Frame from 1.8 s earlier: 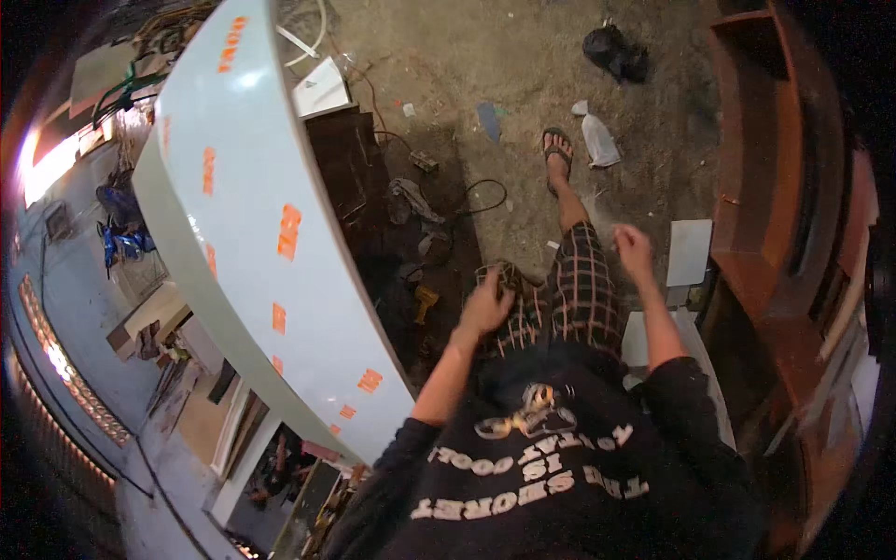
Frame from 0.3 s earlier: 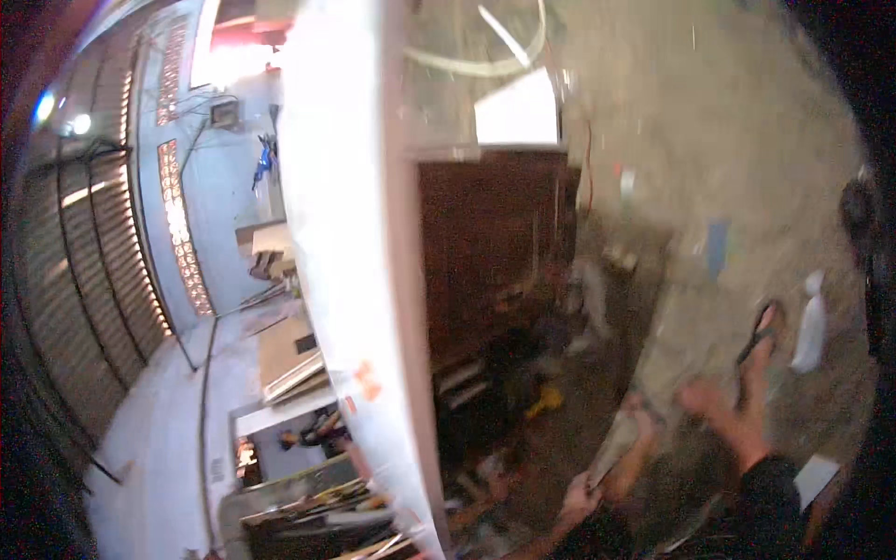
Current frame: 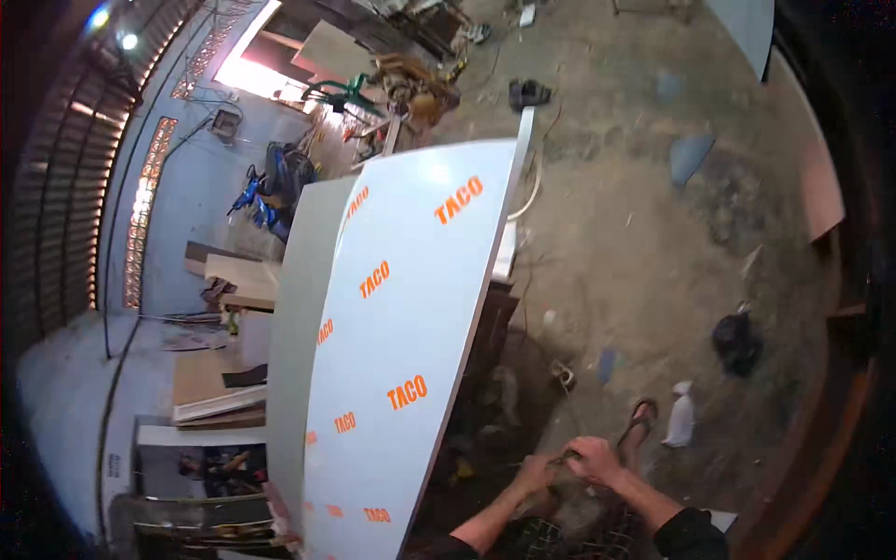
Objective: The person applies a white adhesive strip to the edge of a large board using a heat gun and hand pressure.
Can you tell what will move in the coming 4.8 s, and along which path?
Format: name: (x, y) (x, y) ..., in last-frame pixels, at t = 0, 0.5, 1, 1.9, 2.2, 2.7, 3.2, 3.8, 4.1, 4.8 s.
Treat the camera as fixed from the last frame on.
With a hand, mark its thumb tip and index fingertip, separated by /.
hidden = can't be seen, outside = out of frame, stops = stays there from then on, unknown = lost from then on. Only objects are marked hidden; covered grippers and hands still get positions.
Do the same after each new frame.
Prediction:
yellow corded heat gun: (462, 470) (463, 472) (464, 475) (563, 380) (662, 314) (753, 147) (784, 147) (755, 73) outside outside
left hand: (560, 465)/(560, 451) (533, 397)/(532, 399) (537, 394)/(543, 379) (595, 392)/(595, 396) (618, 317)/(614, 332) (740, 105)/(765, 141) (753, 103)/(776, 136) (646, 61)/(653, 90) (640, 26)/(678, 56) outside/(638, 9)
right hand: (568, 458)/(569, 447) (636, 450)/(640, 436) (597, 421)/(601, 405) (602, 329)/(607, 358) (634, 187)/(617, 215) (768, 201)/(765, 221) (798, 151)/(783, 149) (774, 65)/(763, 67) outside outside/(628, 9)

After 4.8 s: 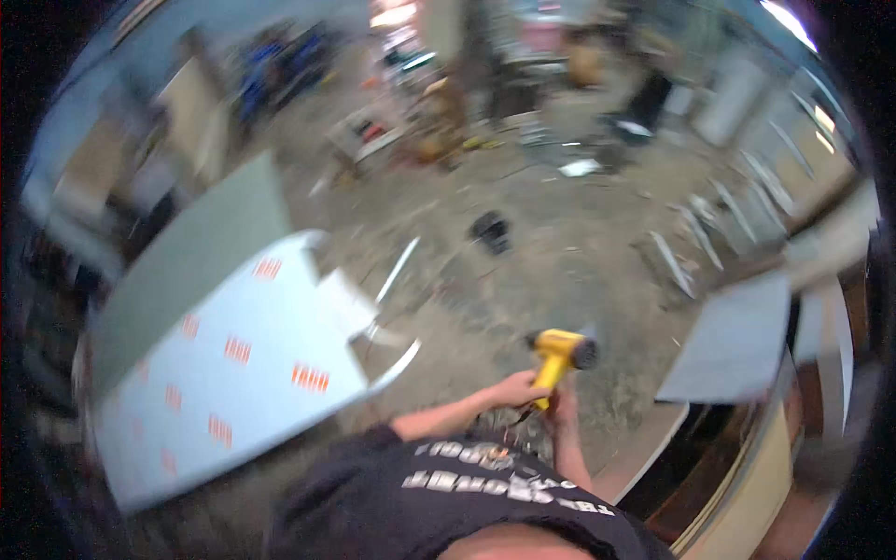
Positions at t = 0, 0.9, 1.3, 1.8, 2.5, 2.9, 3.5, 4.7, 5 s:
yellow corded heat gun: (559, 351) (476, 410) (424, 423) (402, 416) (421, 409) (456, 452) (473, 402) (402, 414) (399, 410)
long white edge banding strip: (316, 249) (316, 249) (273, 269) (235, 221) (231, 216) (264, 220) (342, 288) (414, 304) (405, 317)
left hand: (549, 391)/(545, 390) (262, 294)/(257, 282) (261, 272)/(260, 267) (231, 224)/(226, 222) (218, 222)/(216, 222) (238, 280)/(229, 268) (376, 379)/(378, 350) (424, 297)/(424, 277) (409, 333)/(397, 329)
right hand: (569, 377)/(549, 372) (468, 406)/(462, 407) (411, 427)/(408, 424) (388, 420)/(388, 421) (405, 416)/(406, 412) (442, 452)/(442, 448) (452, 422)/(451, 417) (386, 428)/(378, 429) (384, 427)/(376, 429)

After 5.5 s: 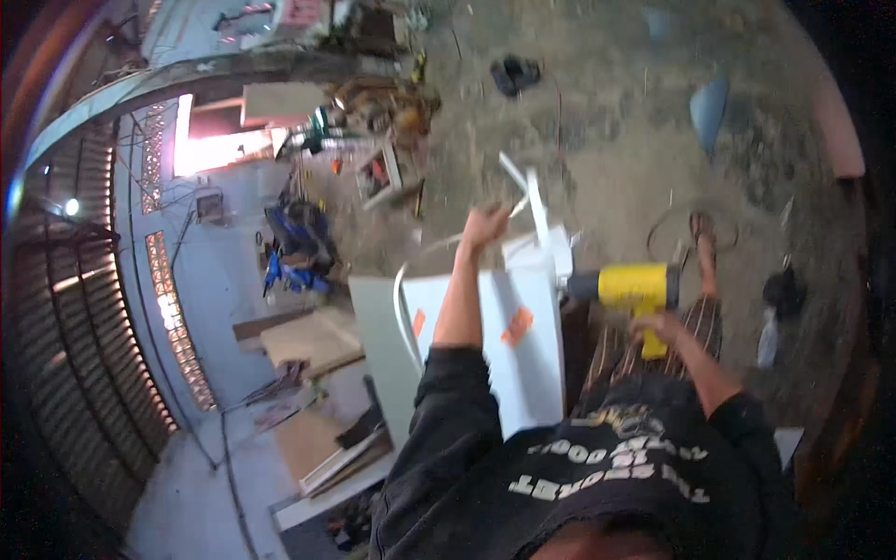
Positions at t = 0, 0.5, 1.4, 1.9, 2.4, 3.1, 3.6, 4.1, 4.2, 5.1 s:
yellow corded heat gun: (631, 287) (666, 255) (706, 255) (685, 280) (641, 291) (690, 208) (618, 252) (668, 252) (663, 247) (647, 273)
long white edge banding strip: (515, 209) (401, 313) (401, 276) (401, 286) (439, 236) (439, 236) (439, 236) (439, 236) (439, 236) (539, 217)
left hand: (510, 209)/(505, 222) (441, 367)/(429, 371) (421, 358)/(418, 362) (424, 352)/(417, 355) (495, 276)/(475, 261) (490, 447)/(485, 451) (464, 496)/(470, 501) (458, 466)/(458, 479) (468, 474)/(467, 489) (549, 227)/(542, 231)
right hand: (636, 321)/(630, 330) (665, 284)/(661, 283) (699, 285)/(694, 289) (676, 312)/(672, 313) (639, 325)/(636, 330) (687, 221)/(687, 233) (622, 270)/(630, 282) (664, 277)/(668, 279) (658, 271)/(662, 273) (645, 303)/(643, 303)

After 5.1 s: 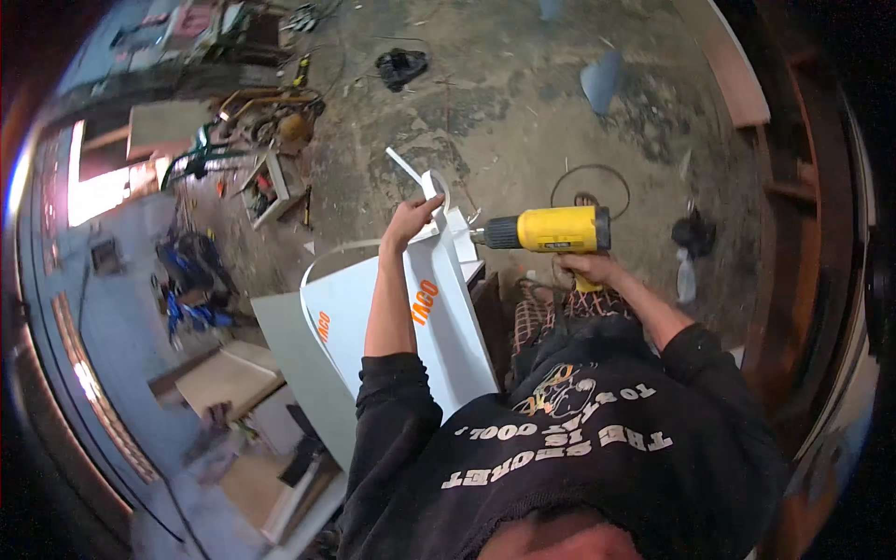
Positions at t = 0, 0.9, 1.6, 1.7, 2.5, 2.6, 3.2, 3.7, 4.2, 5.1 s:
yellow corded heat gun: (556, 231) (514, 248) (507, 226) (507, 229) (516, 265) (510, 253) (512, 208) (512, 208) (512, 191) (517, 192)
long white edge banding strip: (428, 190) (407, 146) (386, 126) (386, 129) (365, 121) (367, 120) (364, 135) (378, 135) (380, 133) (370, 141)
left hand: (440, 199)/(433, 207) (414, 168)/(402, 163) (399, 146)/(382, 145) (398, 145)/(382, 145) (379, 143)/(365, 143) (378, 142)/(363, 142) (374, 152)/(361, 155) (387, 147)/(376, 153) (390, 148)/(379, 157) (383, 152)/(373, 161)
right hand: (559, 262)/(557, 263) (515, 274)/(514, 277) (512, 258)/(515, 266) (513, 261)/(517, 269) (526, 288)/(526, 290) (520, 286)/(522, 291) (528, 241)/(534, 247) (527, 234)/(532, 238) (534, 212)/(528, 212) (544, 207)/(532, 204)

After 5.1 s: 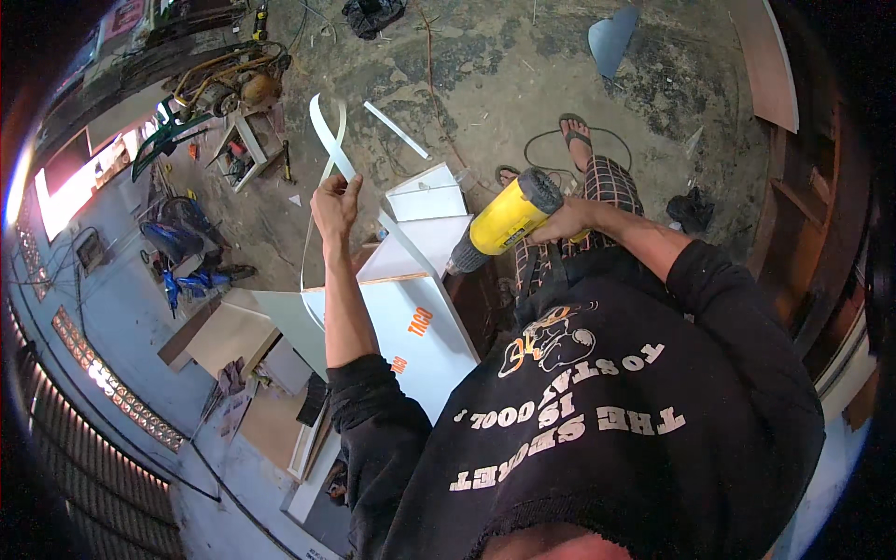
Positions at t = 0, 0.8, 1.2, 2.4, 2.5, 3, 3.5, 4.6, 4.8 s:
yellow corded heat gun: (508, 218) (512, 212) (508, 214) (459, 193) (458, 193) (452, 191) (454, 191) (446, 195) (446, 198)
long white edge banding strip: (342, 164) (337, 163) (339, 166) (327, 221) (328, 224) (336, 252) (337, 257) (346, 271) (346, 273)
left hand: (359, 178)/(349, 185) (354, 181)/(343, 189) (356, 181)/(344, 190) (342, 224)/(337, 235) (342, 228)/(337, 239) (344, 251)/(343, 263) (347, 257)/(346, 271) (359, 271)/(359, 282) (360, 272)/(360, 285)
right hand: (536, 241)/(524, 230) (537, 239)/(531, 234) (538, 238)/(533, 235) (490, 210)/(496, 209) (489, 209)/(496, 208) (485, 205)/(488, 202) (484, 204)/(483, 203) (476, 205)/(481, 206) (476, 208)/(482, 207)

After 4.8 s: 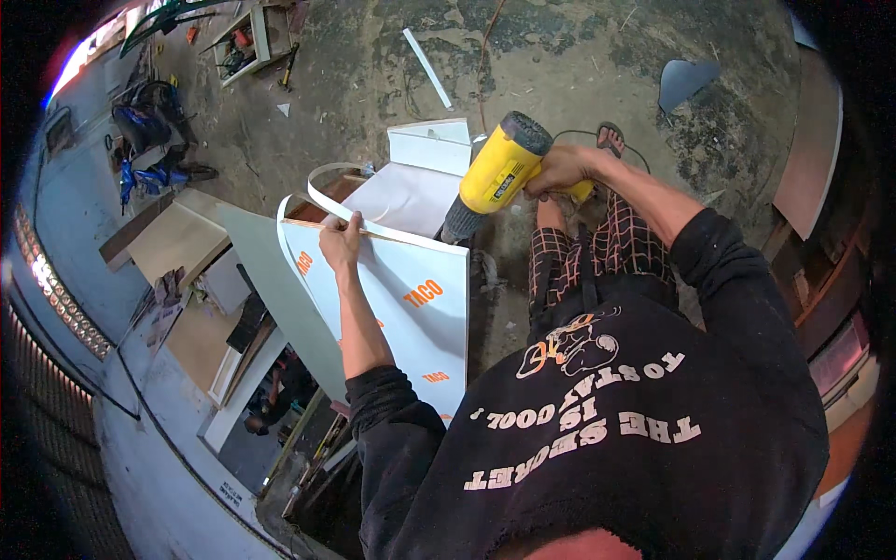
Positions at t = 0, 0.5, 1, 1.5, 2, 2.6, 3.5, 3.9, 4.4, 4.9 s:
yellow corded heat gun: (500, 171) (485, 171) (460, 169) (535, 143) outside (256, 68) (257, 264) (250, 270) stops
long white edge banding strip: (340, 211) (341, 218) (340, 219) (339, 220) (327, 212) (336, 210) (352, 206) (345, 205) (344, 206) (274, 204)
left hand: (358, 215)/(352, 229) (358, 220)/(353, 236) (358, 225)/(353, 239) (360, 224)/(356, 235) (357, 221)/(355, 226) (368, 218)/(359, 218) (373, 214)/(373, 218) (366, 211)/(363, 219) stops
right hand: (533, 196)/(535, 196) (519, 194)/(519, 194) (490, 189)/(494, 190) (567, 164)/(569, 169) (613, 28)/outside (294, 44)/(251, 45) (263, 239)/(252, 265) (275, 211)/(277, 225) (294, 202)/(294, 216) (250, 244)/(256, 246)

